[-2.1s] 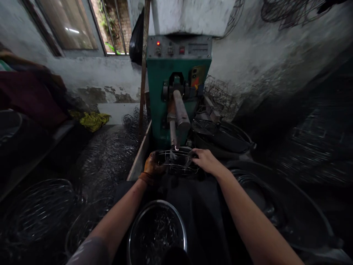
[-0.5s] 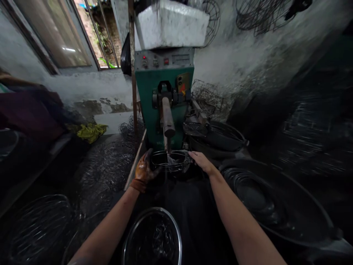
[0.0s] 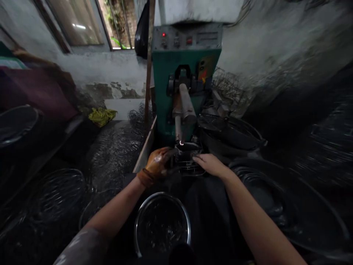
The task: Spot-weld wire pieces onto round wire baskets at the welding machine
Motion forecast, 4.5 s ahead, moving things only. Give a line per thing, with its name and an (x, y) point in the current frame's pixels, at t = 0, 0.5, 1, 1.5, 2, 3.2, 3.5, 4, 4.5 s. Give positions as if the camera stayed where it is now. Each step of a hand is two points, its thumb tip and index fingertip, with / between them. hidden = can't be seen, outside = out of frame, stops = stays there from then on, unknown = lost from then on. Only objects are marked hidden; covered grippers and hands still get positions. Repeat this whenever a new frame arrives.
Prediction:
round wire basket: (186, 160) (181, 160) (181, 159) (181, 158) (179, 154) (181, 155) (180, 153) (181, 156) (178, 156)
left hand: (177, 169)/(178, 153) (168, 169)/(166, 163) (174, 167)/(172, 164) (173, 155)/(172, 153) (174, 150)/(173, 148) (176, 147)/(174, 146) stops
right hand: (194, 158)/(196, 164) (185, 157)/(185, 161) (188, 155)/(189, 160) (189, 147)/(189, 153) (188, 141)/(188, 145) (199, 154)/(198, 155) (197, 157)/(196, 156) (197, 159)/(196, 159) (196, 160)/(195, 161)

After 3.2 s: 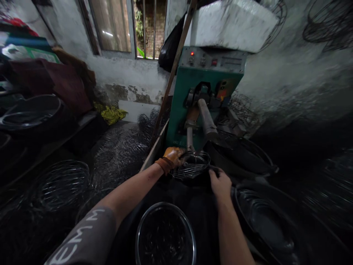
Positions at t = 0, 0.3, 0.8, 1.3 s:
right hand: (211, 169)/(208, 169) (209, 171)/(206, 170) (207, 173)/(206, 173) (206, 174)/(205, 175)

